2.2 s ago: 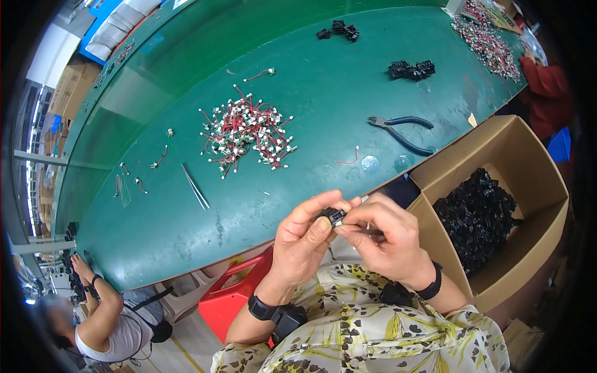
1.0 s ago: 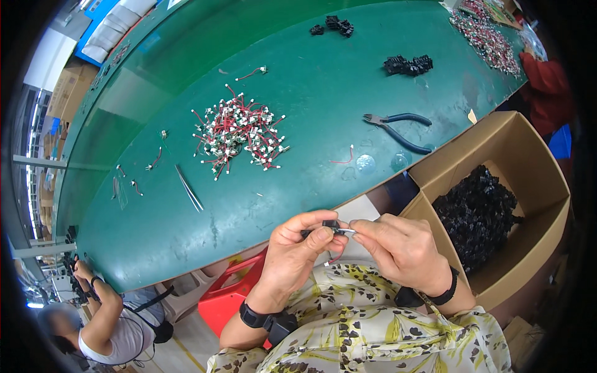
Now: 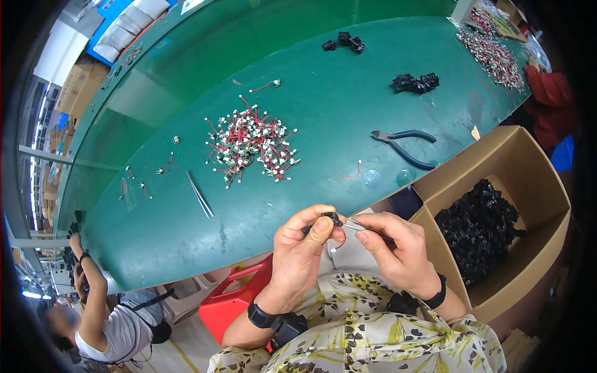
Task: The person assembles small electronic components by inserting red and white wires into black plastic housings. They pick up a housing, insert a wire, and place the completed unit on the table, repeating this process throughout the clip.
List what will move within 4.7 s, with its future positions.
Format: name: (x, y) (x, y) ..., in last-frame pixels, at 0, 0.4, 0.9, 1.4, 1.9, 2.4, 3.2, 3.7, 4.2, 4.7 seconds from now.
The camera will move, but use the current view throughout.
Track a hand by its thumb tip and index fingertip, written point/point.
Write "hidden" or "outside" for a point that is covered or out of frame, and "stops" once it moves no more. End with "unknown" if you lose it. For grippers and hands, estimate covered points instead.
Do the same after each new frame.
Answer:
metal tweezers: (364, 228) (361, 233) (359, 220) (352, 226) (368, 221) (349, 226) (340, 220) (346, 213) (338, 232) (356, 230)
black plastic housing: (330, 219) (336, 229) (332, 218) (333, 224) (321, 214) (321, 227) (329, 219) (303, 214) (97, 221) (97, 221)
red wire with white connector: (342, 242) (350, 249) (348, 235) (352, 238) (337, 227) (328, 250) (326, 241) hidden hidden hidden
black plastic housing: (307, 229) (313, 236) (311, 230) (314, 234) (301, 227) (296, 236) hidden hidden (252, 232) (314, 230)
left hand: (326, 223)/(332, 209) (336, 234)/(339, 219) (337, 231)/(333, 207) (339, 236)/(337, 214) (329, 226)/(321, 203) (327, 239)/(318, 219) (326, 229)/(321, 213) (301, 223)/(295, 203) (235, 223)/(253, 195) (292, 216)/(314, 192)
right hand: (362, 234)/(361, 221) (362, 237)/(360, 226) (357, 227)/(355, 214) (358, 230)/(357, 219) (359, 229)/(356, 213) (342, 234)/(338, 217) (342, 225)/(339, 212) (338, 221)/(334, 204) (320, 241)/(316, 219) (330, 236)/(321, 213)

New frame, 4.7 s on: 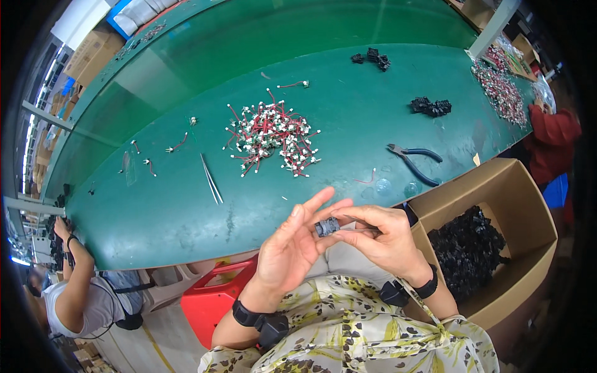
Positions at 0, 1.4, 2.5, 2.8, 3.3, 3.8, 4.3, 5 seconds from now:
metal tweezers: (368, 230) (378, 123) (393, 243) (383, 250) (373, 252) (366, 250) (378, 252) (397, 241)
black plastic housing: (327, 227) (330, 195) (342, 231) (344, 232) (349, 238) (345, 232) (348, 234) (336, 225)
red wire with white connector: hidden (346, 123) (379, 228) (377, 234) (369, 233) (365, 233) (372, 236) (343, 245)
black plastic housing: hidden (312, 204) (323, 237) (330, 233) (326, 236) (323, 239) hidden hidden
left hand: (310, 211)/(330, 192) (328, 204)/(325, 191) (345, 243)/(342, 216) (346, 248)/(344, 218) (355, 252)/(353, 226) (352, 246)/(352, 219) (349, 247)/(352, 222) (332, 232)/(337, 209)
right hand: (342, 235)/(337, 211) (361, 133)/(364, 137) (370, 239)/(371, 231) (369, 244)/(366, 234) (374, 243)/(366, 236) (371, 240)/(360, 236) (368, 242)/(362, 234) (375, 236)/(376, 214)

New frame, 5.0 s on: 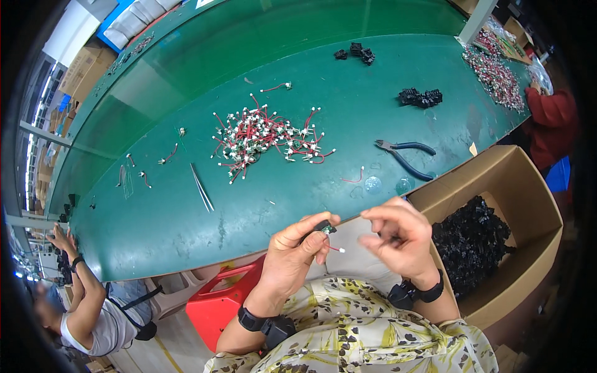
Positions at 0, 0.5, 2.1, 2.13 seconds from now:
metal tweezers: (388, 241) (368, 235) (350, 233) (349, 233)
black plastic housing: (325, 227) (339, 236) (333, 226) (333, 227)
red wire with white connector: (333, 247) (346, 245) (345, 240) (344, 240)
left hand: (321, 234)/(326, 211) (344, 248)/(345, 221) (338, 237)/(340, 218) (338, 237)/(340, 219)
right hand: (365, 237)/(364, 214) (353, 244)/(351, 226) (354, 239)/(352, 223) (355, 239)/(352, 223)

